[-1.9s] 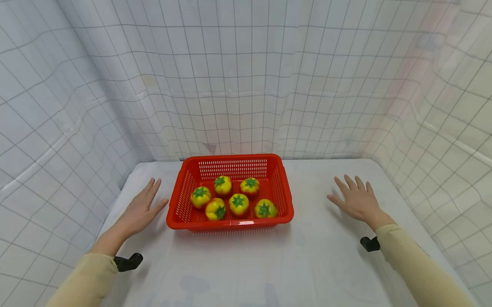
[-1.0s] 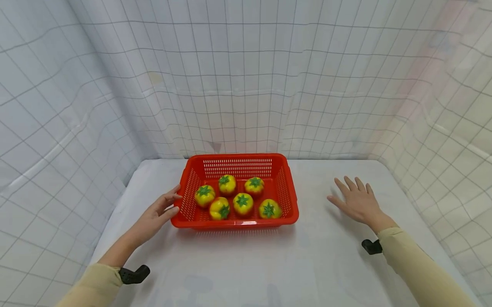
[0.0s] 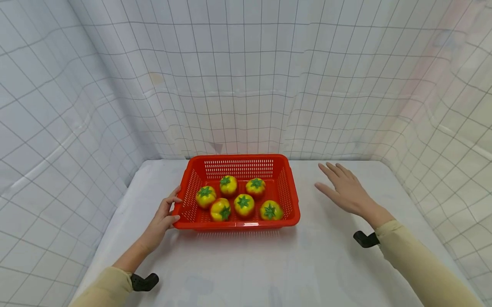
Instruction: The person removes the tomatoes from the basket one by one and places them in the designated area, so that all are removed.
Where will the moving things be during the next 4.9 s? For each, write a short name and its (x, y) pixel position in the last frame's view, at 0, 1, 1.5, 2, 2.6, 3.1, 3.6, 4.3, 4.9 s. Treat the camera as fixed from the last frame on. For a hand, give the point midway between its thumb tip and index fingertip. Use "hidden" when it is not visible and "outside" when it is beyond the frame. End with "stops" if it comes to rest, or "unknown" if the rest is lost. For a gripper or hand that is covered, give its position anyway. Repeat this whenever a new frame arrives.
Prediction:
right hand: (310, 175) (274, 177) (264, 188) (262, 196) (260, 203) (263, 205) (264, 209) (263, 212) (262, 213)

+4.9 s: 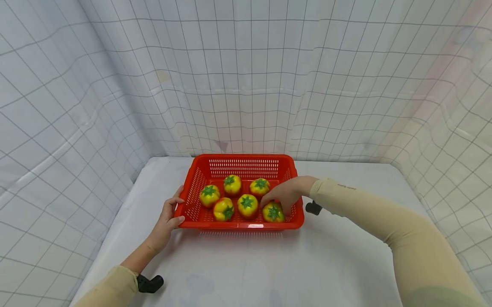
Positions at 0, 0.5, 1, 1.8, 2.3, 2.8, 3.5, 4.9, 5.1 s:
yellow-red tomato with green top: (274, 212) (274, 210) (273, 201) (288, 183) (302, 179) (312, 178) (323, 178) (330, 185) (329, 189)
right hand: (265, 214) (265, 212) (265, 202) (279, 184) (293, 180) (304, 178) (315, 177) (322, 185) (321, 189)

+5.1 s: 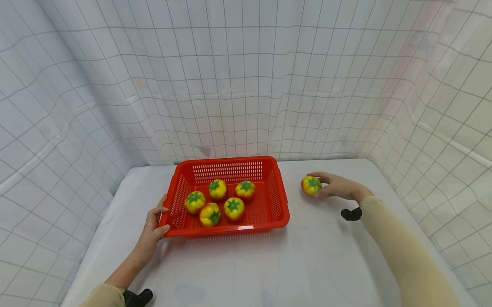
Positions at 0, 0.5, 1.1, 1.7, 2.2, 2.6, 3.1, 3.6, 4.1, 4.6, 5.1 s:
right hand: (304, 186) (303, 190) (303, 191) (302, 191) (302, 191) (303, 191) (309, 191) (314, 190) (317, 183) (312, 178) (299, 177)

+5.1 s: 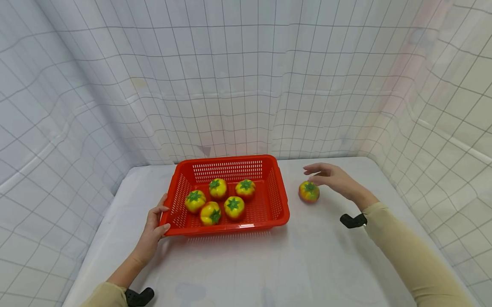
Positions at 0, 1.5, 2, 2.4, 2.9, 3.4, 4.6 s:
right hand: (299, 175) (254, 172) (242, 172) (237, 174) (233, 178) (234, 185) (237, 189)

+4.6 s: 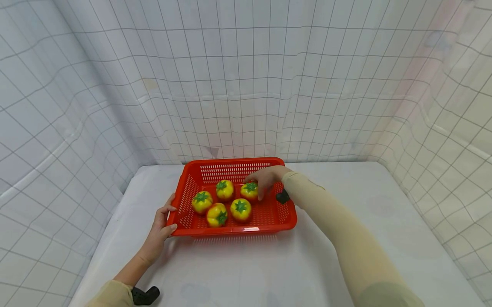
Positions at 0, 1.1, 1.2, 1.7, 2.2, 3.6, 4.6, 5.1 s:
yellow-red tomato with green top: (250, 191) (251, 192) (251, 192) (250, 191) (249, 185) (267, 169) (293, 167) (309, 168)
right hand: (243, 191) (243, 192) (243, 192) (243, 192) (241, 186) (259, 170) (283, 168) (300, 168)

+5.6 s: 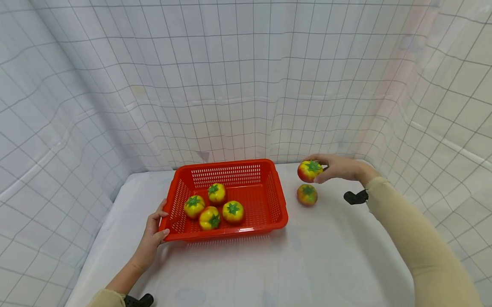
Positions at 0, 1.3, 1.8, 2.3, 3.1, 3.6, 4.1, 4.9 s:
yellow-red tomato with green top: (310, 171) (331, 186) (333, 190) stops
right hand: (302, 172) (322, 186) (324, 191) stops

